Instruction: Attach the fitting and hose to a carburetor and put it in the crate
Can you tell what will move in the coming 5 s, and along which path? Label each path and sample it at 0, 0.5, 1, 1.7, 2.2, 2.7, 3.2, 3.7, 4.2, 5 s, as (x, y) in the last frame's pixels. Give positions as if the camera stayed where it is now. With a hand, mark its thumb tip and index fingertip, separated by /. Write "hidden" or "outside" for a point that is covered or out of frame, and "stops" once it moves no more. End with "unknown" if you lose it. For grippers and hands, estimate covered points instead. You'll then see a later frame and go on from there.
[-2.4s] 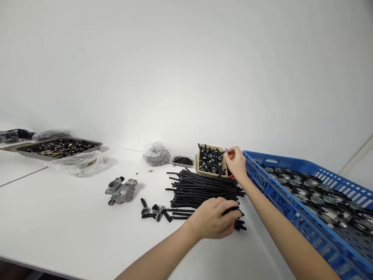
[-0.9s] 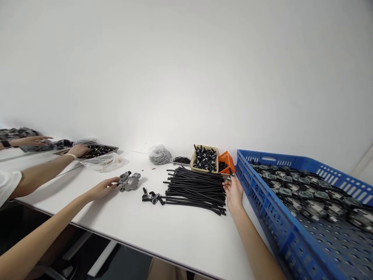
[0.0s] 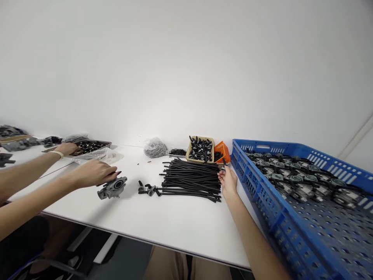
grey metal carburetor: (113, 187) (185, 201) (193, 199) (195, 193) stops
black elbow fitting with metal cap: (224, 163) (227, 161) (225, 161) (198, 175) (197, 175) (198, 175) (198, 175) (197, 175) (197, 175) (201, 176)
left hand: (121, 175)/(110, 177) (188, 190)/(179, 190) (200, 186)/(193, 185) (195, 195)/(197, 181) (194, 192)/(194, 183) (194, 193)/(195, 173) (194, 194)/(194, 169) (195, 194)/(194, 169) (194, 194)/(192, 165) (194, 195)/(192, 166)
right hand: (224, 164)/(224, 168) (227, 162)/(226, 166) (225, 161)/(224, 165) (198, 171)/(197, 173) (195, 176)/(197, 175) (196, 177)/(196, 174) (196, 177)/(195, 174) (195, 178)/(196, 175) (195, 178)/(196, 167) (202, 169)/(206, 175)

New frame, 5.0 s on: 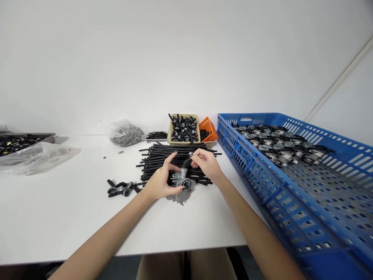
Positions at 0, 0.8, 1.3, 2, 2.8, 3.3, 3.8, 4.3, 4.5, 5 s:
right hand: (188, 154)/(193, 160) (183, 160)/(178, 154) (184, 159)/(183, 159) (184, 162)/(189, 165) (184, 158)/(187, 163) (187, 158)/(196, 167) (185, 171)/(186, 167) (181, 176)/(184, 175) (178, 174)/(184, 173) (178, 171)/(184, 171)

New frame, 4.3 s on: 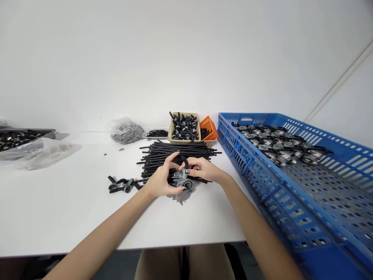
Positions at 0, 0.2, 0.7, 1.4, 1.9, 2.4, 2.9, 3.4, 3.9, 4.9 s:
grey metal carburetor: (182, 184) (181, 184) (180, 182) (176, 177) (178, 178) (180, 181) (180, 189) (179, 190) (180, 179) (180, 186)
left hand: (182, 186)/(178, 152) (182, 185)/(176, 151) (179, 182)/(174, 150) (181, 180)/(170, 147) (180, 181)/(170, 148) (179, 182)/(170, 148) (180, 182)/(173, 149) (180, 184)/(173, 150) (175, 182)/(178, 150) (175, 167)/(189, 169)
right hand: (182, 174)/(184, 173) (179, 172)/(185, 171) (178, 169)/(184, 169) (178, 166)/(181, 167) (175, 168)/(174, 167) (181, 161)/(183, 158) (183, 163)/(179, 159) (182, 165)/(180, 162) (182, 167)/(180, 162) (196, 152)/(192, 151)

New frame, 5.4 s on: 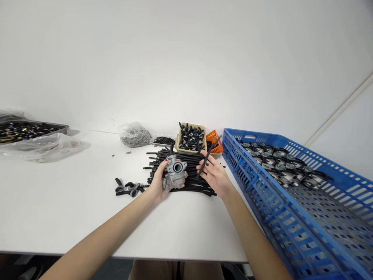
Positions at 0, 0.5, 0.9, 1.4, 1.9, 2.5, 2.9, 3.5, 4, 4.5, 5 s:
grey metal carburetor: (175, 173) (173, 171) (170, 168) (166, 166) (170, 168) (170, 168) (170, 168) (169, 168) (173, 170) (177, 177) (178, 177)
black elbow fitting with metal cap: (172, 149) (168, 147) (164, 145) (158, 143) (163, 144) (163, 145) (163, 145) (161, 145) (168, 148) (178, 152) (179, 153)
black rubber hose: (205, 162) (209, 162) (199, 160) (217, 163) (205, 165) (211, 167) (208, 171) (215, 178) (187, 158) (181, 191) (155, 161)
right hand: (206, 162)/(204, 152) (199, 167)/(199, 158) (197, 172)/(200, 149) (221, 156)/(217, 160) (220, 155)/(218, 160) (196, 165)/(194, 170) (184, 175)/(186, 181) (182, 175)/(183, 177) (182, 175)/(187, 157) (182, 188)/(183, 157) (183, 188)/(187, 154)

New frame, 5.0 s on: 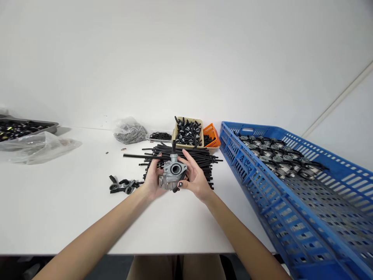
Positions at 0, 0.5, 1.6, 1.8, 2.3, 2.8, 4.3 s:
grey metal carburetor: (173, 173) (167, 162) (168, 163) (170, 164) (174, 165) (171, 169) (237, 206)
black elbow fitting with metal cap: (174, 148) (171, 139) (172, 141) (174, 141) (179, 143) (172, 144) (271, 182)
black rubber hose: (149, 157) (177, 171) (177, 165) (178, 165) (180, 168) (170, 176) (237, 221)
left hand: (163, 156)/(179, 165) (170, 157)/(164, 149) (170, 157)/(165, 151) (170, 158)/(167, 151) (175, 160)/(172, 150) (164, 155)/(178, 154) (172, 177)/(179, 153)
right hand: (178, 184)/(182, 149) (187, 163)/(188, 157) (180, 168)/(183, 169) (180, 168)/(184, 162) (179, 169)/(182, 154) (194, 158)/(190, 154) (235, 226)/(266, 183)

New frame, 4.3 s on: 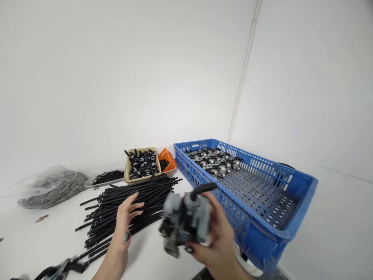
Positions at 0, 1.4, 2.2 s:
grey metal carburetor: (185, 222) (219, 178) (221, 183)
black elbow fitting with metal cap: (201, 191) (223, 182) (224, 183)
black rubber hose: (185, 236) (221, 182) hidden
left hand: (127, 225)/(134, 192) (152, 223)/(158, 212) (150, 223)/(156, 218)
right hand: (185, 241)/(199, 192) (217, 190)/(212, 174) unknown

